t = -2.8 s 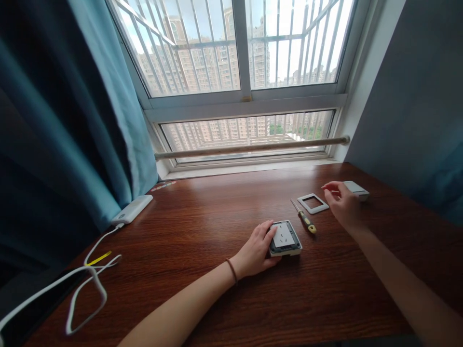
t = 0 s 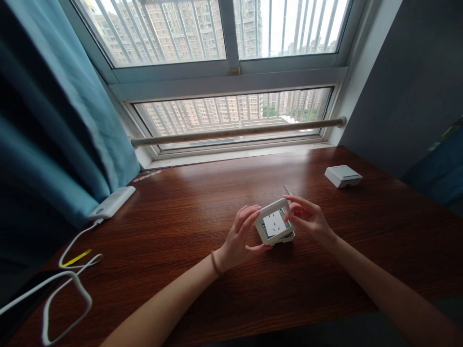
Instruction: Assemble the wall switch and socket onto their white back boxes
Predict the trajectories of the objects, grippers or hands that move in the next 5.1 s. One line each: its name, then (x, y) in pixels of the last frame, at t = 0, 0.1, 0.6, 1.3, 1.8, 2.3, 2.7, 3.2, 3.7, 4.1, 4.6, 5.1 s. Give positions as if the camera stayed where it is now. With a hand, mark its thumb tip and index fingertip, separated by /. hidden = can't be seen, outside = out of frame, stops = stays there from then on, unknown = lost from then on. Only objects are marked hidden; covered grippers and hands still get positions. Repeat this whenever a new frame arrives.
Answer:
white square faceplate frame: (274, 221) (274, 221) (275, 219) (271, 217) (274, 226) (279, 229) (269, 224) (270, 230) (272, 213) (273, 221) stops
left hand: (269, 247)/(260, 212) (269, 246)/(260, 212) (267, 238)/(261, 205) (257, 228)/(255, 207) (255, 252)/(250, 210) (267, 270)/(252, 210) (273, 269)/(243, 212) (258, 241)/(253, 221) (259, 228)/(259, 224) (262, 236)/(267, 233) (268, 240)/(258, 207) (271, 247)/(261, 210)
right hand: (289, 219)/(284, 198) (289, 219)/(285, 198) (284, 209)/(282, 205) (284, 211)/(282, 212) (287, 220)/(284, 214) (295, 214)/(288, 204) (291, 224)/(279, 211) (285, 222)/(274, 214) (287, 205)/(281, 210) (285, 216)/(276, 209) (285, 220)/(279, 203) (282, 219)/(281, 213)

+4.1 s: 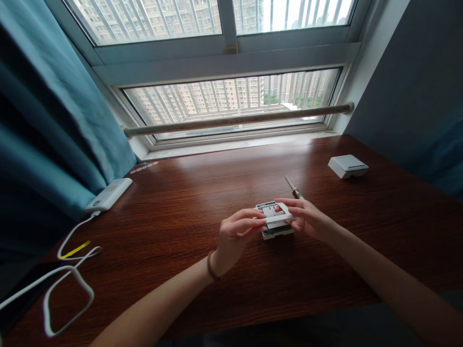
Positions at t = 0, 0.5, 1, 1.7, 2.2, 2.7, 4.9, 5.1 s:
wall socket on white back box: (276, 223) (276, 223) (276, 223) (276, 223) (277, 220) (275, 221) (273, 232) (276, 235)
left hand: (262, 230)/(267, 226) (268, 233)/(258, 199) (272, 239)/(261, 202) (273, 240)/(262, 203) (272, 238)/(262, 202) (272, 235)/(263, 204) (270, 242)/(255, 199) (271, 243)/(257, 200)
right hand: (286, 209)/(276, 201) (286, 213)/(280, 194) (283, 211)/(282, 204) (284, 212)/(284, 202) (283, 213)/(282, 206) (283, 212)/(281, 199) (267, 237)/(295, 210) (270, 237)/(300, 208)

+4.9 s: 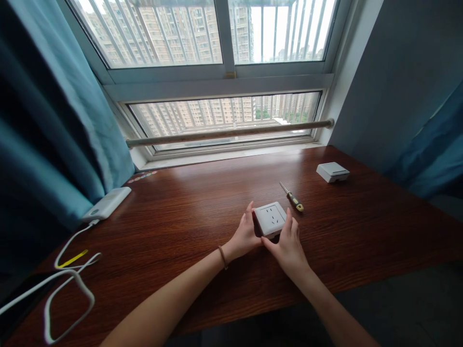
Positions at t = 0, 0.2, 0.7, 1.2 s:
white square faceplate frame: (271, 218) (274, 219) (323, 206) (353, 189)
wall socket on white back box: (271, 220) (274, 221) (324, 209) (353, 192)
left hand: (268, 240)/(253, 202) (269, 241)/(256, 202) (279, 251)/(273, 212) (277, 246)/(274, 213)
right hand: (265, 235)/(289, 209) (268, 235)/(294, 207) (315, 221)/(353, 200) (345, 198)/(381, 182)

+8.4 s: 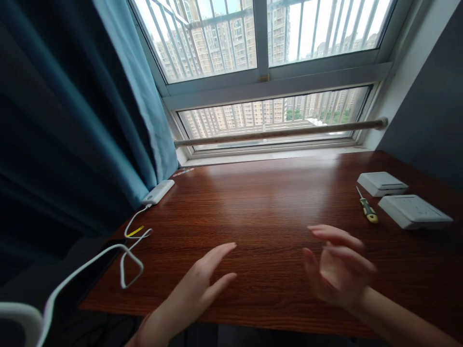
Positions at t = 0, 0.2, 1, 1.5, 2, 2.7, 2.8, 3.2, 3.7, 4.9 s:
yellow and black screwdriver: (367, 206) (367, 206) (367, 206) (367, 206) (367, 206) (367, 206) (367, 206) (364, 201) (361, 197) (310, 218)
left hand: (229, 276)/(233, 244) (281, 247)/(278, 211) (284, 225)/(287, 217) (282, 219)/(289, 223) (282, 220)/(289, 225) (279, 218)/(277, 207) (278, 218)/(276, 208) (284, 222)/(286, 225) (285, 224)/(287, 228) (285, 225)/(290, 230)
right hand: (287, 254)/(287, 235) (280, 240)/(279, 217) (279, 235)/(272, 216) (277, 229)/(273, 217) (278, 229)/(273, 218) (282, 222)/(278, 208) (294, 212)/(289, 204) (343, 199)/(342, 193) (359, 203)/(355, 198) (312, 224)/(307, 226)

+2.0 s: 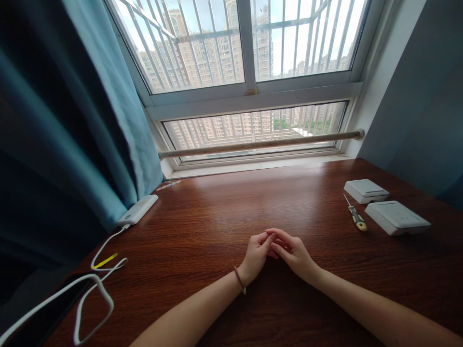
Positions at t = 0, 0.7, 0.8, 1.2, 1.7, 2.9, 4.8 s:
yellow and black screwdriver: (355, 214) (355, 214) (355, 214) (352, 209) (349, 205) (305, 232) (312, 238)
left hand: (276, 235)/(284, 240) (273, 233)/(271, 221) (272, 233)/(269, 222) (278, 237)/(281, 240) (279, 239)/(282, 243) (280, 241)/(285, 246) (421, 238)/(389, 215)
right hand: (272, 246)/(267, 233) (277, 238)/(272, 222) (288, 226)/(283, 216) (333, 208)/(331, 202) (348, 211)/(344, 205) (306, 237)/(301, 239) (412, 208)/(407, 209)

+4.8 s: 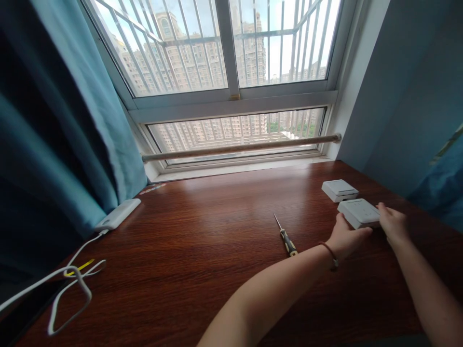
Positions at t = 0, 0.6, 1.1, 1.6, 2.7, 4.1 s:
white square faceplate frame: (361, 210) (357, 209) (307, 201) (248, 213) (247, 222) (245, 217)
wall socket on white back box: (360, 214) (355, 213) (306, 203) (248, 216) (247, 224) (245, 224)
left hand: (377, 232)/(354, 213) (376, 232)/(358, 213) (315, 236)/(296, 205) (244, 242)/(235, 219) (240, 244)/(238, 226) (235, 241)/(238, 226)
right hand: (378, 206)/(375, 207) (376, 207)/(374, 208) (324, 204)/(321, 200) (257, 218)/(255, 210) (259, 226)/(258, 215) (260, 228)/(263, 212)

